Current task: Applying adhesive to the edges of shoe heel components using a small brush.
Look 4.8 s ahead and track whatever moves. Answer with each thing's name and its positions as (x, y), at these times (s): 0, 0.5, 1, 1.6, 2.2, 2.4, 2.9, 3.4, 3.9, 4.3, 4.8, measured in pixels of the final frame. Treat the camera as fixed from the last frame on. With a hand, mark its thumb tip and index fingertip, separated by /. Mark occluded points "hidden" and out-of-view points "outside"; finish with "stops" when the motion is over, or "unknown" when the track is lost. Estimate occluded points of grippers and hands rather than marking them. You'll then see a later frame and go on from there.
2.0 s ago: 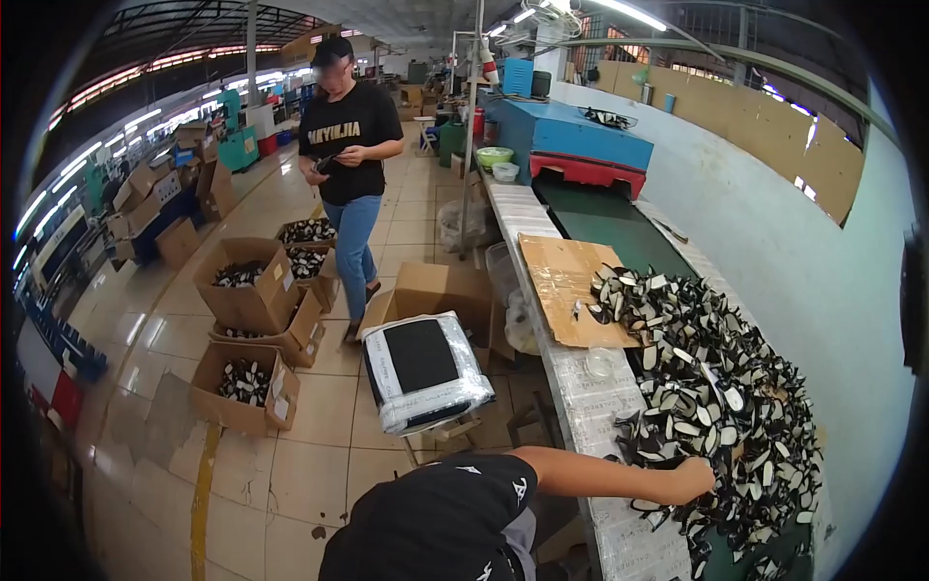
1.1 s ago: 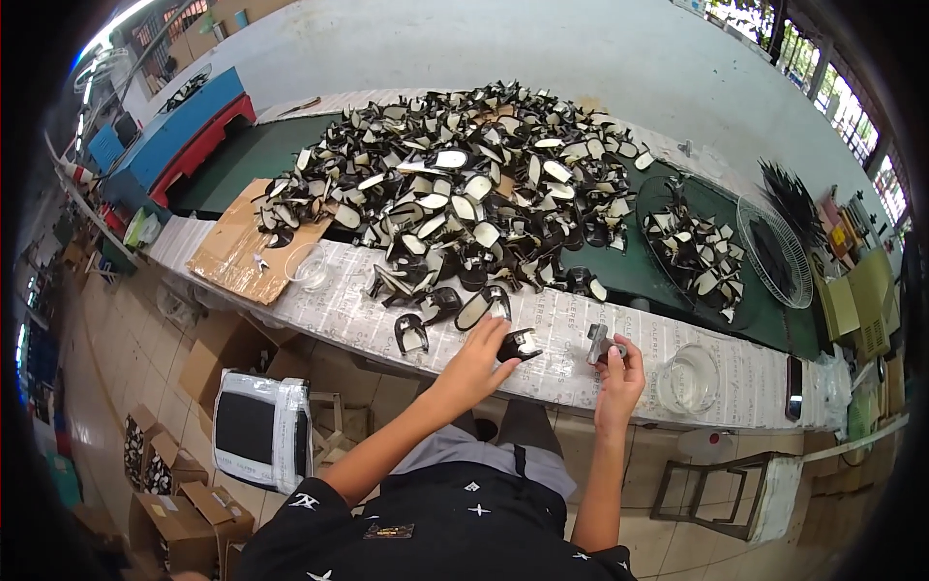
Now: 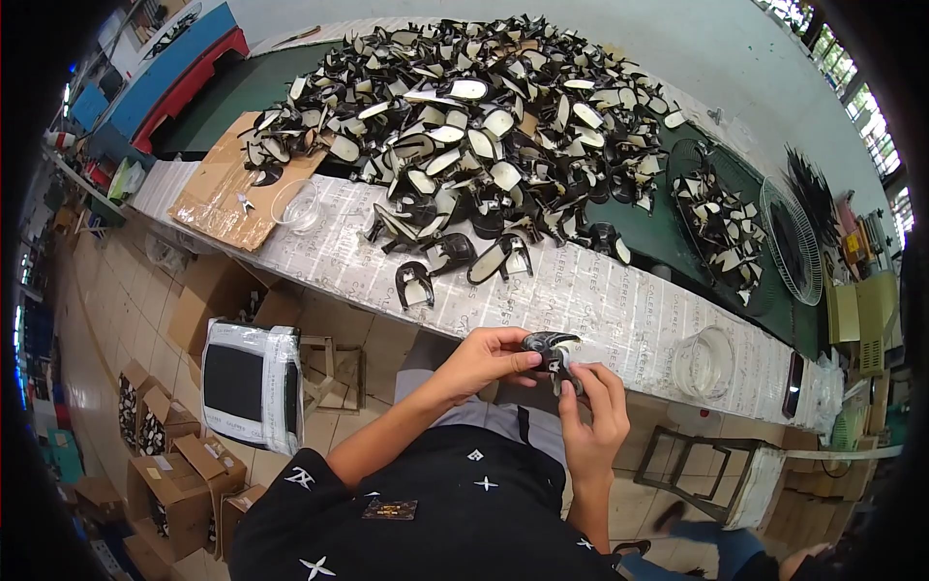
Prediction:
small gray adhesive brush: (563, 372) (581, 383) (573, 365) (597, 366) (569, 370) (581, 368) (573, 368) (585, 368) (607, 368) (606, 371) (577, 372)
right hand: (570, 385)/(577, 368) (595, 385)/(594, 366) (578, 376)/(583, 355) (604, 376)/(615, 356) (577, 380)/(585, 358) (587, 380)/(594, 360) (581, 381)/(590, 359) (584, 380)/(594, 361) (613, 379)/(621, 360) (616, 382)/(628, 362) (582, 386)/(593, 363)

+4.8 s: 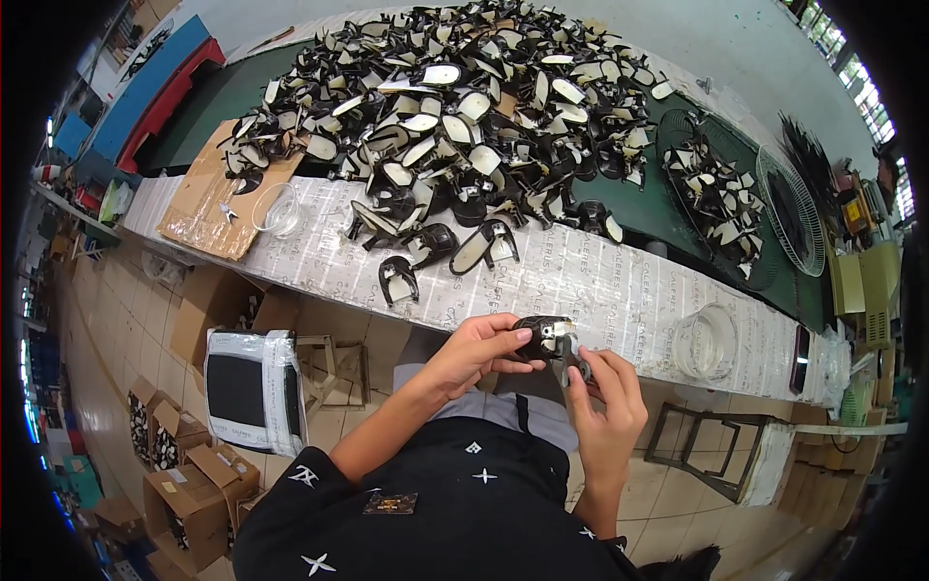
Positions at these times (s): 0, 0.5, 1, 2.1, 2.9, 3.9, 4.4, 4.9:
small gray adhesive brush: (569, 360) (582, 358) (582, 356) (573, 353) (595, 347) (592, 322) (580, 319) (592, 314)
black and cream shoe heel: (541, 337) (541, 336) (541, 336) (548, 337) (547, 337) (548, 312) stops
left hand: (524, 330)/(537, 336) (523, 329)/(536, 334) (523, 329)/(534, 335) (533, 343)/(545, 330) (532, 340)/(544, 332) (530, 311)/(540, 306) (536, 317)/(545, 310) (536, 318)/(545, 310)
right hand: (575, 374)/(585, 351) (587, 372)/(597, 351) (583, 373)/(593, 352) (581, 365)/(590, 343) (605, 357)/(615, 337) (602, 325)/(609, 307) (580, 328)/(586, 308) (590, 326)/(599, 307)

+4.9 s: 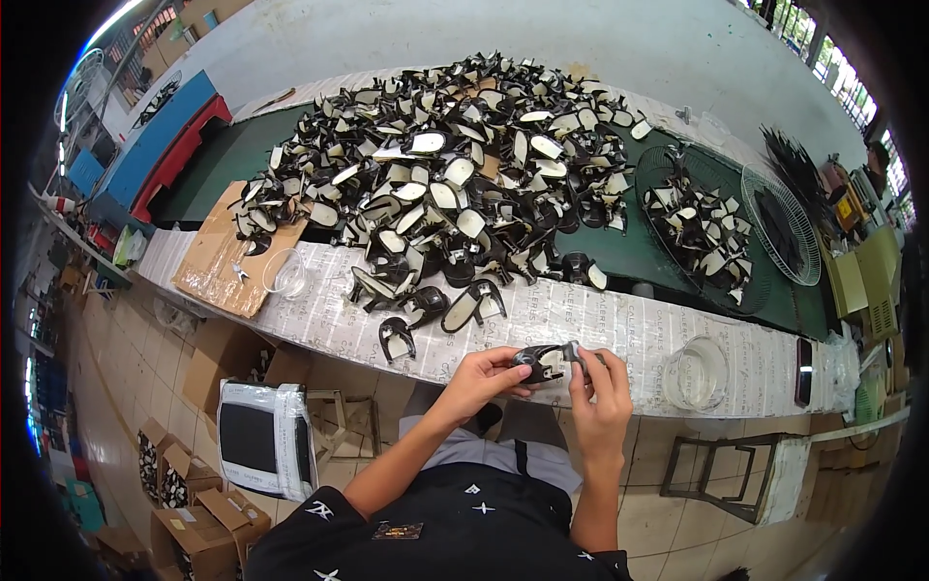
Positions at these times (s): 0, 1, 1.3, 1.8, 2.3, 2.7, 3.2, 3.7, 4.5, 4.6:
small gray adhesive brush: (575, 360) (609, 344) (601, 341) (607, 343) (716, 366) (701, 368) (731, 392) (724, 398) (733, 412) (735, 410)
black and cream shoe heel: (540, 365) (567, 417) (584, 406) hidden hidden hidden hidden hidden hidden hidden
left hand: (525, 368)/(533, 360) (538, 410)/(556, 405) (571, 405)/(579, 377) (701, 227)/(707, 207) (638, 271)/(641, 265) (632, 267)/(636, 262) (635, 265)/(637, 259) (634, 268)/(636, 264) stops
right hand: (574, 371)/(580, 353) (632, 343)/(628, 330) (618, 343)/(614, 330) (618, 349)/(618, 334) (726, 383)/(734, 369) (710, 380)/(713, 367) (744, 395)/(746, 383) (741, 399)/(742, 390) (748, 414)/(750, 405) (748, 415)/(750, 406)

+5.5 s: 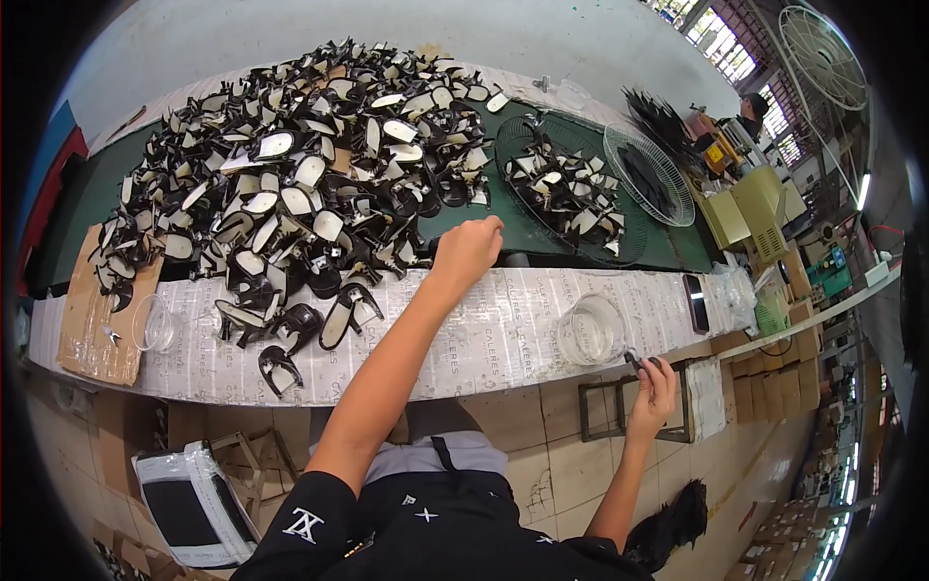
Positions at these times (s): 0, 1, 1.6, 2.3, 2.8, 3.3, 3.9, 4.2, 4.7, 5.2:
small gray adhesive brush: (634, 362) (644, 340) (501, 386) (448, 410) (470, 412) (450, 404) (469, 389) (470, 395) (460, 393) (468, 399)
black and cream shoe heel: hidden hidden (440, 365) (421, 395) (420, 394) (423, 396) (427, 396) (425, 396) (429, 398) (421, 393)
left hand: (494, 233)/(495, 228) (474, 241)/(471, 236) (414, 358)/(426, 358) (412, 395)/(414, 381) (409, 396)/(412, 381) (416, 399)/(415, 385) (415, 401)/(414, 386) (413, 398)/(413, 386) (418, 404)/(415, 388) (404, 392)/(409, 387)
right hand: (644, 372)/(646, 362) (651, 358)/(656, 346) (522, 393)/(525, 371) (454, 417)/(453, 399) (486, 405)/(480, 389) (461, 411)/(459, 394) (484, 397)/(483, 380) (484, 398)/(484, 380) (472, 399)/(470, 381) (484, 400)/(484, 383)

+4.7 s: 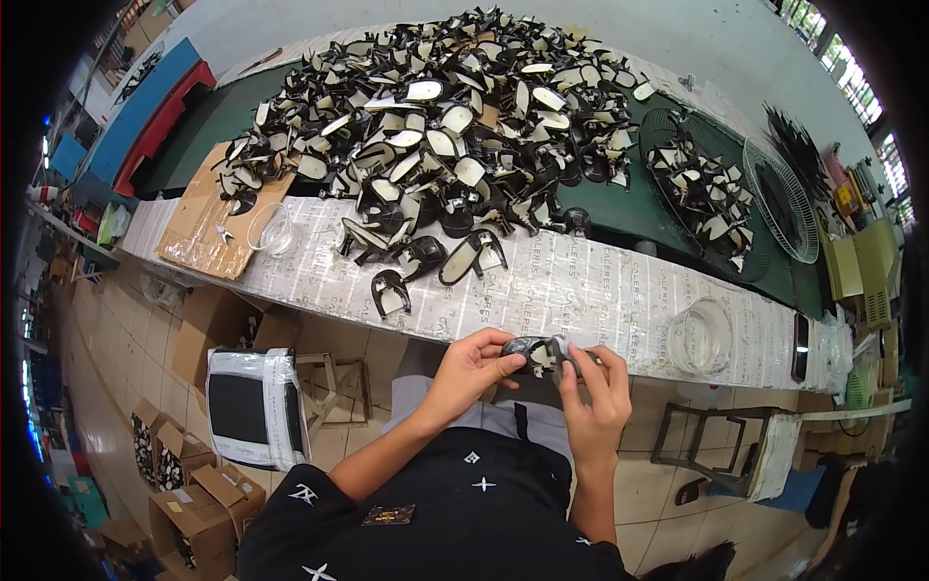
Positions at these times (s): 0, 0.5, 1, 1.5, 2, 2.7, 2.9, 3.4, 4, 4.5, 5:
small gray adhesive brush: (563, 359) (568, 368) (551, 369) (578, 362) (563, 364) (602, 294) (621, 308) (626, 306) (636, 312) (635, 305) (631, 306)
black and cream shoe heel: (531, 354) (525, 348) (527, 348) (526, 348) (525, 348) (515, 372) (536, 399) hidden hidden hidden hidden
left hand: (519, 360)/(520, 344) (508, 345)/(515, 342) (512, 344)/(514, 343) (508, 340)/(513, 343) (509, 339)/(513, 342) (484, 344)/(528, 355) (501, 373)/(557, 358) (646, 266)/(653, 241) (387, 408)/(394, 410) (392, 394)/(398, 394) (394, 392)/(402, 392)
right hand: (572, 368)/(576, 349) (583, 373)/(588, 355) (561, 373)/(567, 354) (590, 370)/(597, 353) (572, 373)/(578, 354) (628, 294)/(624, 281) (639, 306)/(634, 293) (644, 298)/(638, 287) (661, 310)/(656, 297) (660, 303)/(654, 291) (656, 303)/(651, 292)

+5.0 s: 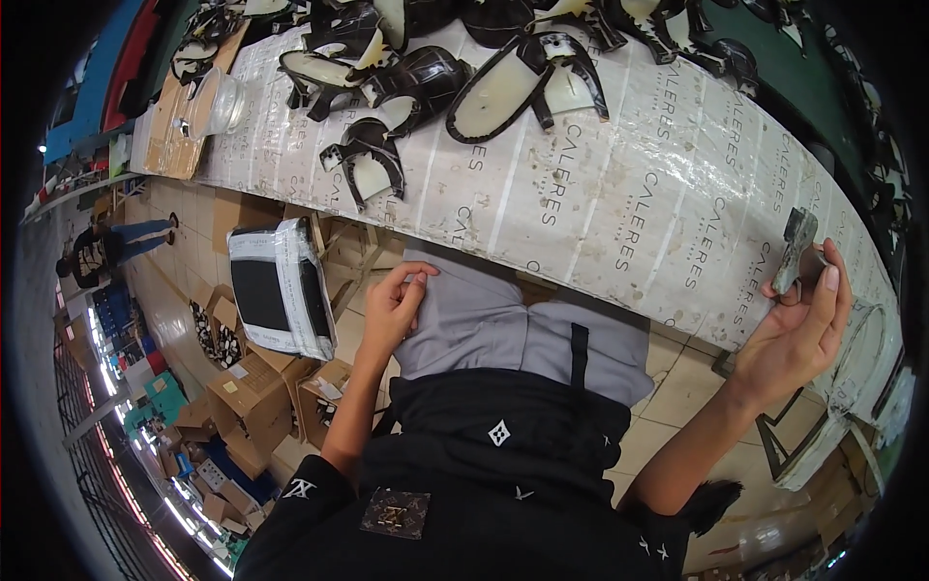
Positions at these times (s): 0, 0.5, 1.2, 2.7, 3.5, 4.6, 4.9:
small gray adhesive brush: (795, 253) (793, 250) (777, 232) (781, 226) (723, 305) (709, 328) (681, 327)
black and cream shoe heel: (495, 96) (495, 96) hidden (598, 122) (645, 182) (635, 224) (638, 228)
left hand: (422, 277)/(434, 275) (430, 272)/(442, 270) (528, 106)/(498, 49) (592, 162)/(596, 87) (619, 218)/(643, 164) (605, 269)/(632, 208) (607, 276)/(632, 215)
right hand: (832, 277)/(828, 247) (832, 275)/(827, 244) (811, 251)/(806, 224) (812, 244)/(804, 220) (731, 340)/(765, 311) (754, 367)/(754, 327) (697, 345)/(719, 322)

